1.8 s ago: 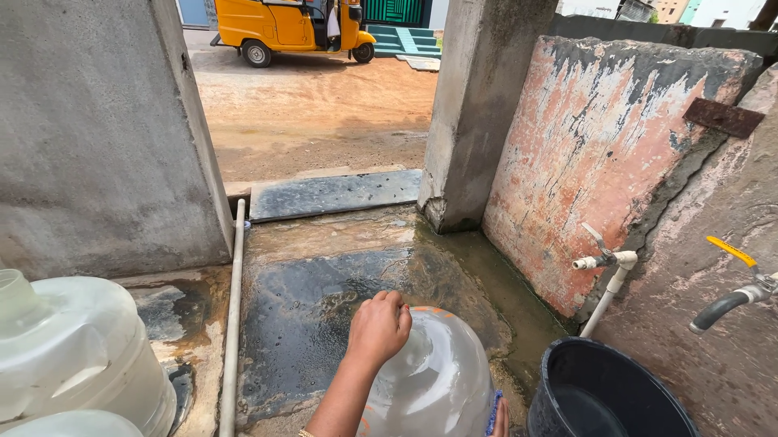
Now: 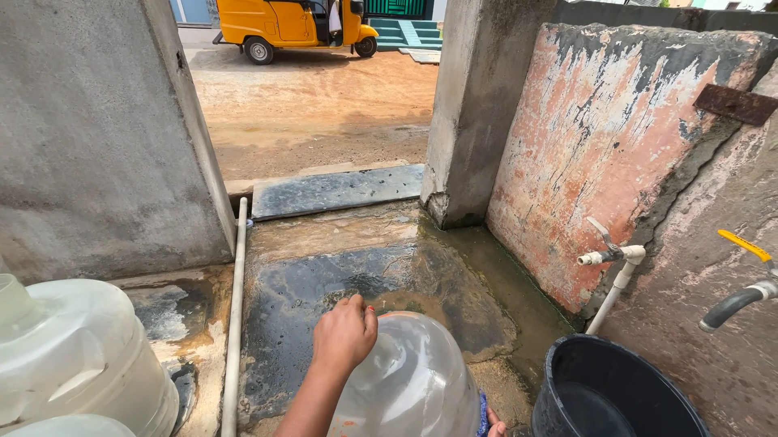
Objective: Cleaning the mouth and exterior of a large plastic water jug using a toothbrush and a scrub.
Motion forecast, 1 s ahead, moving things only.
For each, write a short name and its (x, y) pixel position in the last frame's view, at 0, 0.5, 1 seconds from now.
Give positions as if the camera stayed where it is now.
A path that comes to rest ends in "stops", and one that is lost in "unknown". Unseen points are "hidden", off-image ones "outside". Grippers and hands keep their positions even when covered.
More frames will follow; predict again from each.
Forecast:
large clear plastic water jug: (404, 380) (405, 381) (409, 400)

